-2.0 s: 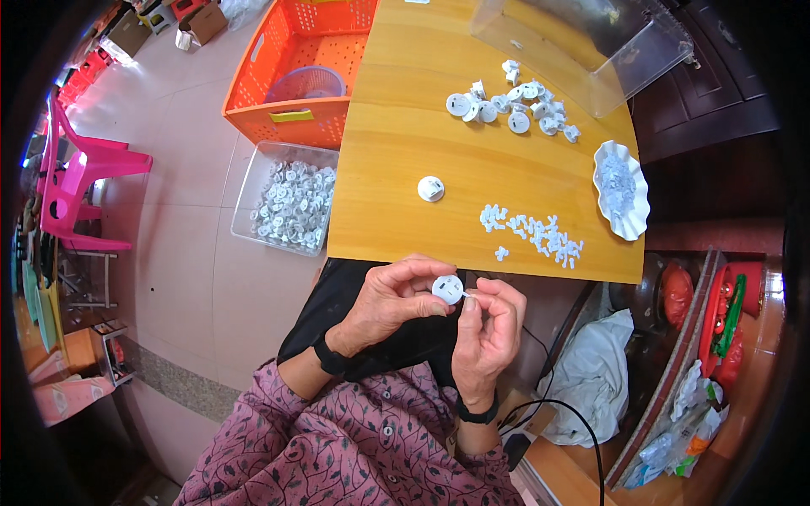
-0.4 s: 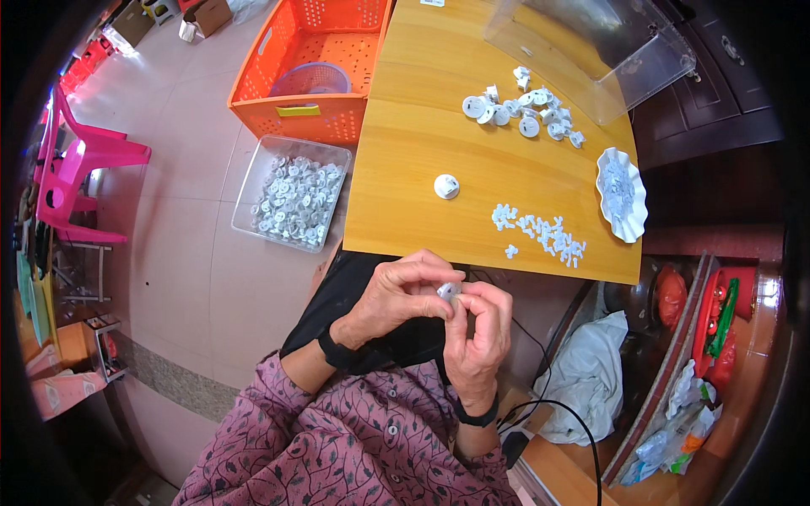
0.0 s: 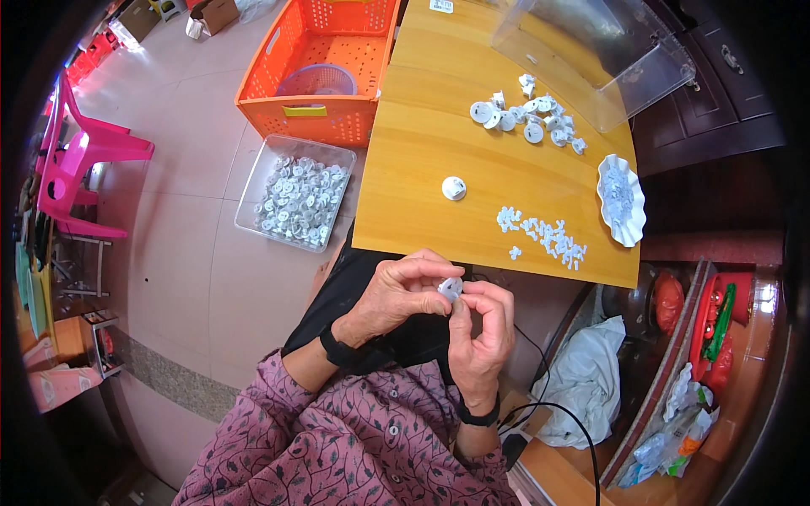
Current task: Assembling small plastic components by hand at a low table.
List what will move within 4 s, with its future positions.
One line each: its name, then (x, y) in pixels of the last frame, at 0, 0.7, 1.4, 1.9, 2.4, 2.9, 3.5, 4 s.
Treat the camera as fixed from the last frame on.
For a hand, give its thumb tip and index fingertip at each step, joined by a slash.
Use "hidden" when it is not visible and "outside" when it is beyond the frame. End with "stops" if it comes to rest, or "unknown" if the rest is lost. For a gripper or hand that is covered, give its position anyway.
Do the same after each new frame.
round white plastic cap: (451, 288) (444, 292) (350, 224) hidden hidden hidden hidden hidden
round white plastic cap: (453, 188) (453, 188) (453, 188) (453, 188) (453, 188) (453, 188) (454, 201) (454, 211)
small white plastic pin: hidden hidden hidden hidden (511, 246) (503, 251) (505, 258) (502, 261)
left hand: (447, 312)/(457, 272) (439, 311)/(449, 274) (337, 224)/(349, 203) (282, 188)/(292, 185) (356, 207)/(361, 194) (446, 220)/(443, 200) (454, 206)/(458, 195) (445, 216)/(452, 198)
right hand: (457, 301)/(468, 299) (451, 301)/(460, 300) (510, 274)/(517, 266) (519, 270)/(525, 246) (513, 272)/(519, 252) (503, 270)/(506, 261) (507, 268)/(513, 264) (508, 267)/(512, 261)

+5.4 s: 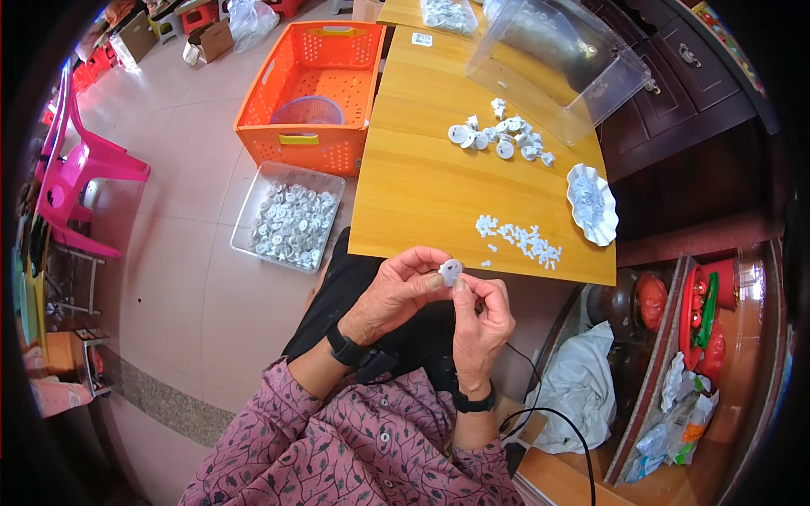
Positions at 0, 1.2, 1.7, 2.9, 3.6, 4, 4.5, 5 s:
round white plastic cap: (451, 271) (452, 275) (447, 272) (443, 276) (431, 275) (294, 209) hidden hidden
round white plastic cap: (458, 134) (458, 134) (458, 134) (458, 134) (458, 134) (458, 134) (458, 134) (475, 136)
left hand: (435, 279)/(446, 259) (442, 288)/(447, 265) (439, 284)/(442, 262) (438, 288)/(441, 269) (425, 285)/(430, 265) (293, 210)/(291, 201) (370, 215)/(370, 205) (487, 151)/(474, 128)
right hand: (459, 283)/(462, 282) (461, 285)/(465, 287) (459, 287)/(464, 283) (453, 287)/(455, 290) (442, 282)/(442, 285) (485, 281)/(488, 275) (486, 276)/(489, 265) (493, 263)/(498, 263)

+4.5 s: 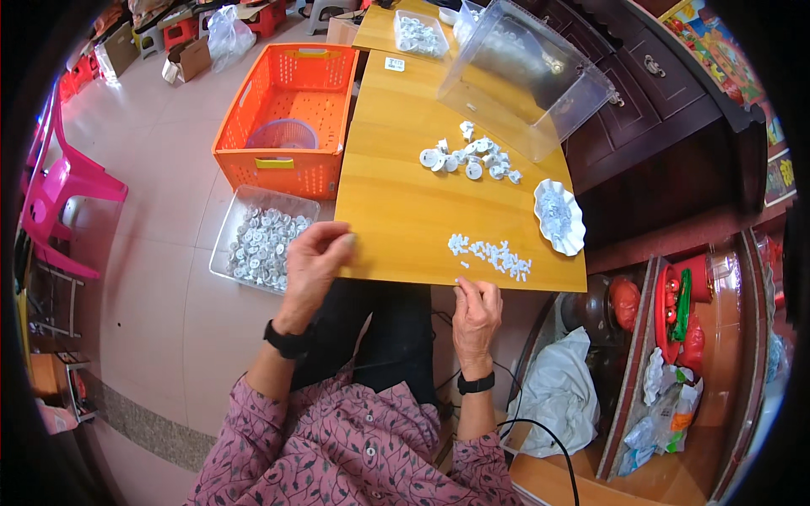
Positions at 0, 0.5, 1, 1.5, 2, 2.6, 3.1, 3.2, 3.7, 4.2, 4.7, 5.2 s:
round white plastic cap: (429, 158) (449, 159) (445, 177) hidden hidden hidden hidden hidden hidden hidden hidden hidden
pile of round white plastic caps: (477, 159) (477, 159) (477, 159) (488, 163) (470, 162) (431, 189) (429, 198) (429, 198) (429, 198) (433, 203) (428, 206) (425, 219)
left hand: (349, 238)/(349, 228) (457, 172)/(445, 150) (439, 188)/(442, 171) (508, 186)/(514, 161) (492, 172)/(490, 159) (456, 193)/(453, 177) (473, 154)/(462, 137) (474, 157)/(464, 141) (454, 179)/(452, 176) (426, 191)/(437, 167) (449, 196)/(454, 167) (456, 222)/(464, 208)
right hand: (461, 291)/(463, 280) (467, 279)/(472, 278) (465, 275)/(470, 276) (462, 276)/(469, 274) (462, 277)/(469, 276) (463, 275)/(469, 275) (463, 279)/(469, 277) (464, 278)/(469, 277) (467, 275)/(472, 274) stops

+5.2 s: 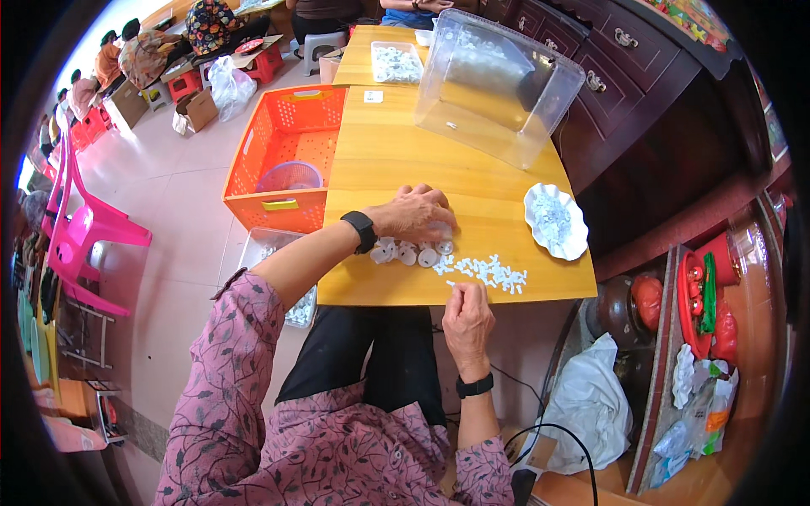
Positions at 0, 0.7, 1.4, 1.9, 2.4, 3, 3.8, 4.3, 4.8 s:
pile of round white plastic caps: (413, 243) (403, 235) stops
pile of small white plastic pins: (485, 271) (485, 271) (498, 275) (493, 276) (487, 280) (490, 280) (504, 280) stops
left hand: (444, 242)/(453, 228) (426, 269)/(445, 247) (421, 252)/(427, 238) (420, 246)/(427, 232) (412, 212)/(416, 197) (405, 203)/(409, 193) (357, 115)/(357, 128) (368, 67)/(367, 77) (387, 69)/(384, 79)
right hand: (456, 289)/(460, 288) (439, 284)/(440, 279) (440, 271)/(443, 262) (494, 280)/(494, 271) (507, 282)/(498, 263) (511, 281)/(504, 265) (449, 263)/(454, 263) (451, 275)/(458, 279) (447, 285)/(453, 286)

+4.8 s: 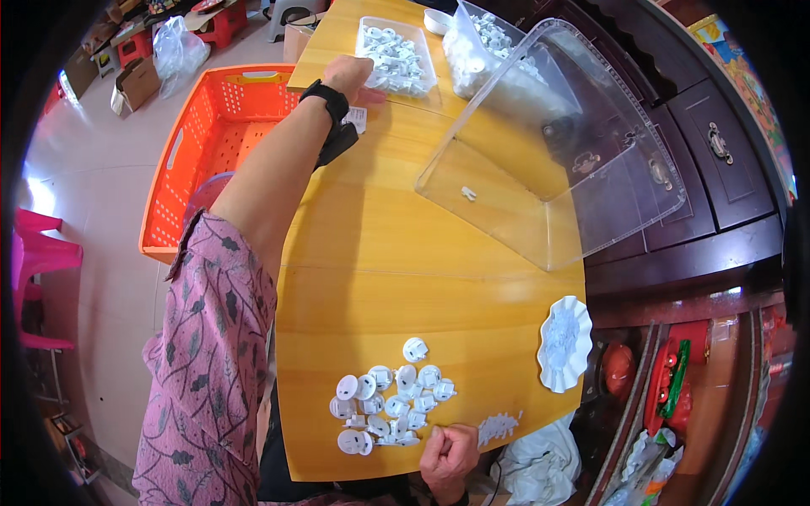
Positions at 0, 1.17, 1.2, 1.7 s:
small clear tray of white caps: (395, 59) (444, 273) (453, 275) (487, 288)
left hand: (379, 64)/(370, 76) (342, 254)/(356, 241) (348, 254)/(363, 238) (407, 250)/(420, 208)
right hand: (435, 427)/(443, 433) (430, 405)/(440, 411) stops

